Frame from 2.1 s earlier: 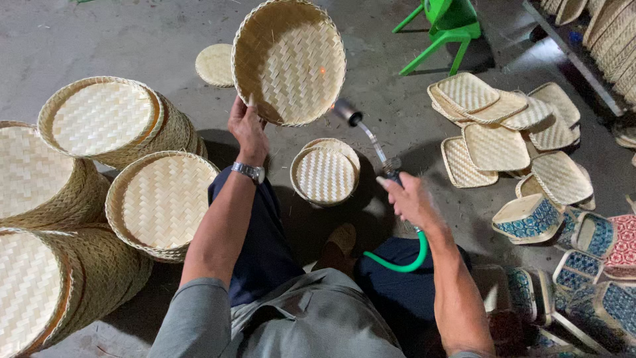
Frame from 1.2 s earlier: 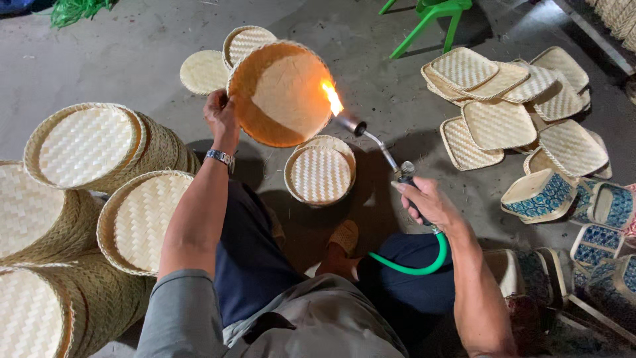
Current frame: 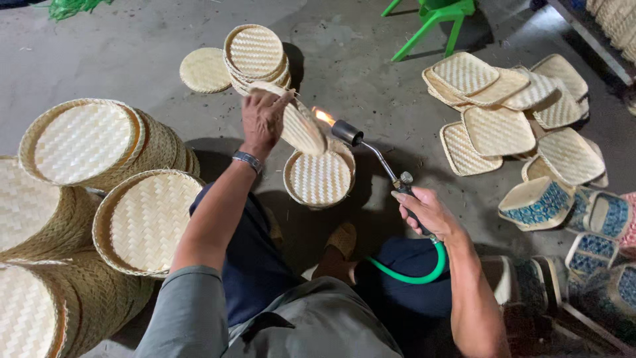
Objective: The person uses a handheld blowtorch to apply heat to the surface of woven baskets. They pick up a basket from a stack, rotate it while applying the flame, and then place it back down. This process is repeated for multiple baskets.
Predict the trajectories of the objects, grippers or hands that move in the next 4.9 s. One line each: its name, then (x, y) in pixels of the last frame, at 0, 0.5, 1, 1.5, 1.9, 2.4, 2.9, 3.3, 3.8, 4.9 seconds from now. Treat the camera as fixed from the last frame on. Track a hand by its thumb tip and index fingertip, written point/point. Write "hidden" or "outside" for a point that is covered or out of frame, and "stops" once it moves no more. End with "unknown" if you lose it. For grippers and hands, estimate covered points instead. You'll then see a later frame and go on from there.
blowtorch with green hose: (392, 174) (379, 172) (366, 163) (384, 157) (393, 156) (383, 158) (392, 163) (375, 154) (389, 161) (388, 162)
round woven bamboo basket: (289, 118) (300, 139) (300, 130) (310, 117) (305, 112) (310, 103) (302, 93) (303, 93) (295, 81) (283, 77)
left hand: (284, 101)/(290, 91) (293, 123)/(298, 116) (285, 118)/(292, 114) (275, 104)/(282, 101) (259, 93)/(267, 92) (254, 90)/(265, 87) (243, 87)/(252, 81) (247, 91)/(253, 82) (238, 88)/(245, 76) (228, 93)/(236, 77)
right hand: (397, 196)/(405, 210) (382, 189)/(389, 204) (366, 182)/(373, 197) (380, 174)/(382, 186) (393, 177)/(398, 193) (386, 180)/(387, 194) (393, 185)/(398, 200) (378, 176)/(382, 188) (389, 183)/(395, 198) (388, 185)/(396, 200)

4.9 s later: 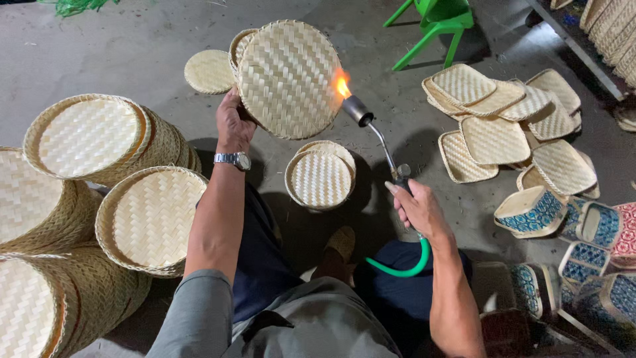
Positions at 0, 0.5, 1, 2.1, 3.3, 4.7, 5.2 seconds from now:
blowtorch with green hose: (392, 165) (372, 179) (360, 181) (364, 153) (356, 175) (415, 150) (419, 156)
round woven bamboo basket: (290, 80) (278, 75) (279, 78) (304, 102) (274, 94) (283, 90) (227, 72)
left hand: (236, 93)/(244, 77) (230, 91)/(236, 75) (232, 94)/(237, 79) (269, 98)/(275, 89) (245, 94)/(245, 83) (261, 104)/(262, 94) (170, 108)/(175, 96)
right hand: (391, 187)/(398, 201) (373, 202)/(376, 213) (363, 203)/(368, 215) (367, 175)/(373, 189) (363, 197)/(371, 210) (396, 171)/(402, 180) (401, 182)/(407, 190)

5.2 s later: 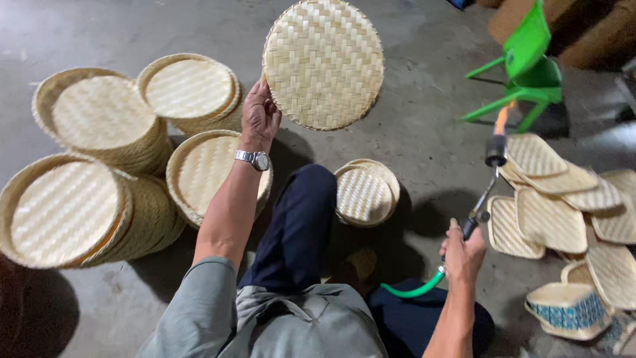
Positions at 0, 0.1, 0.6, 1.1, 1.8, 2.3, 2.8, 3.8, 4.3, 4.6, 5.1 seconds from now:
blowtorch with green hose: (481, 202) (481, 202) (481, 193) (468, 186) (461, 191) (460, 192) (453, 193) (461, 210) (444, 207) (434, 208) (419, 204)
round woven bamboo basket: (323, 65) (314, 65) (238, 85) (219, 159) (222, 157) (227, 161) (207, 165) stops
round woven bamboo basket: (362, 196) (362, 196) (362, 196) (362, 196) (362, 196) (362, 196) (362, 196) (362, 196) (366, 172) (386, 124) (395, 63)
left hand: (263, 81)/(271, 73) (253, 81)/(261, 71) (214, 120)/(215, 114) (238, 213)/(245, 196) (205, 176)/(195, 160) (190, 160)/(192, 159) (202, 165)/(175, 144) (340, 188)/(330, 183) (336, 193)/(332, 194) (346, 156)/(344, 155) (345, 91)/(344, 87)
right hand: (453, 222)/(456, 231) (452, 222)/(455, 231) (453, 215)/(458, 219) (444, 207)/(449, 213) (439, 211)/(444, 219) (438, 214)/(442, 220) (432, 215)/(436, 220) (438, 226)/(443, 227) (426, 226)/(427, 230) (424, 227)/(421, 239) (410, 229)/(409, 236)

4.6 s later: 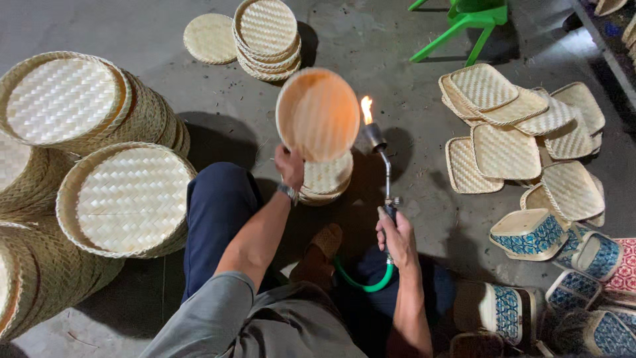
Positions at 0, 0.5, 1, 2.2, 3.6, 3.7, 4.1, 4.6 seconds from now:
blowtorch with green hose: (388, 191) (370, 193) (376, 179) (391, 174) (357, 180) (368, 176) (363, 162) (431, 148)
round woven bamboo basket: (318, 115) (299, 55) (281, 65) (295, 105) (290, 74) (288, 71) (316, 97) (348, 140)
left hand: (295, 148)/(293, 147) (268, 84)/(266, 79) (251, 89)/(248, 79) (265, 96)/(256, 88) (260, 89)/(259, 88) (259, 89)/(258, 88) (280, 113)/(280, 111) (312, 170)/(312, 158)
right hand: (381, 213)/(381, 225) (365, 221)/(366, 228) (368, 207)/(374, 216) (385, 197)/(394, 210) (356, 209)/(365, 219) (360, 205)/(368, 215) (360, 185)/(369, 198) (393, 170)/(403, 178)

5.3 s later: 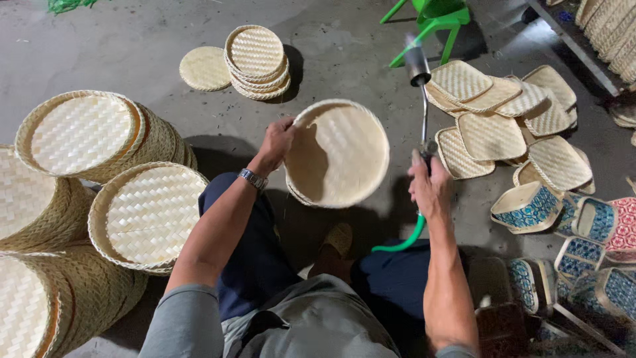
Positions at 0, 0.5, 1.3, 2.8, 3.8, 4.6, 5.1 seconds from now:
blowtorch with green hose: (424, 136) (355, 177) (363, 174) (387, 159) (409, 160) (368, 165) (360, 164)
round woven bamboo basket: (336, 153) (303, 92) (278, 73) (292, 111) (313, 166) (309, 126) (308, 103)
left hand: (298, 125)/(305, 121) (262, 107)/(262, 92) (238, 101)/(232, 89) (252, 94)/(248, 99) (305, 160)/(303, 158) (277, 108)/(287, 115) (268, 106)/(273, 103)
right hand: (411, 158)/(411, 170) (366, 198)/(368, 205) (371, 195)/(376, 205) (386, 180)/(392, 193) (405, 178)/(407, 194) (369, 186)/(369, 196) (358, 189)/(365, 204)

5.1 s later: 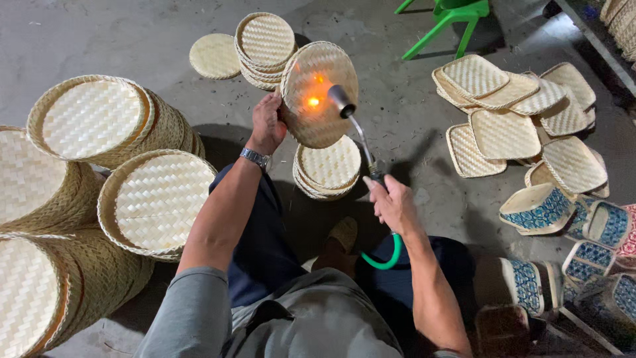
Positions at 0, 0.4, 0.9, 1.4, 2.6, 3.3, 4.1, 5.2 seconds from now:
blowtorch with green hose: (370, 159) (358, 170) (372, 172) (382, 165) (406, 157) (408, 152) (391, 150) (388, 152)
round woven bamboo basket: (320, 94) (314, 84) (293, 58) (297, 55) (311, 85) (314, 105) (319, 108) (315, 89)
left hand: (278, 95)/(284, 92) (267, 93)/(275, 87) (245, 86)/(254, 74) (243, 80)/(249, 73) (258, 77)/(266, 76) (279, 83)/(282, 95) (287, 89)/(292, 96) (271, 90)/(276, 84)
right hand: (367, 185)/(373, 199) (363, 193)/(366, 204) (374, 196)/(371, 202) (384, 190)/(387, 204) (409, 177)/(410, 195) (408, 171)/(409, 188) (392, 171)/(392, 185) (385, 170)/(389, 184)

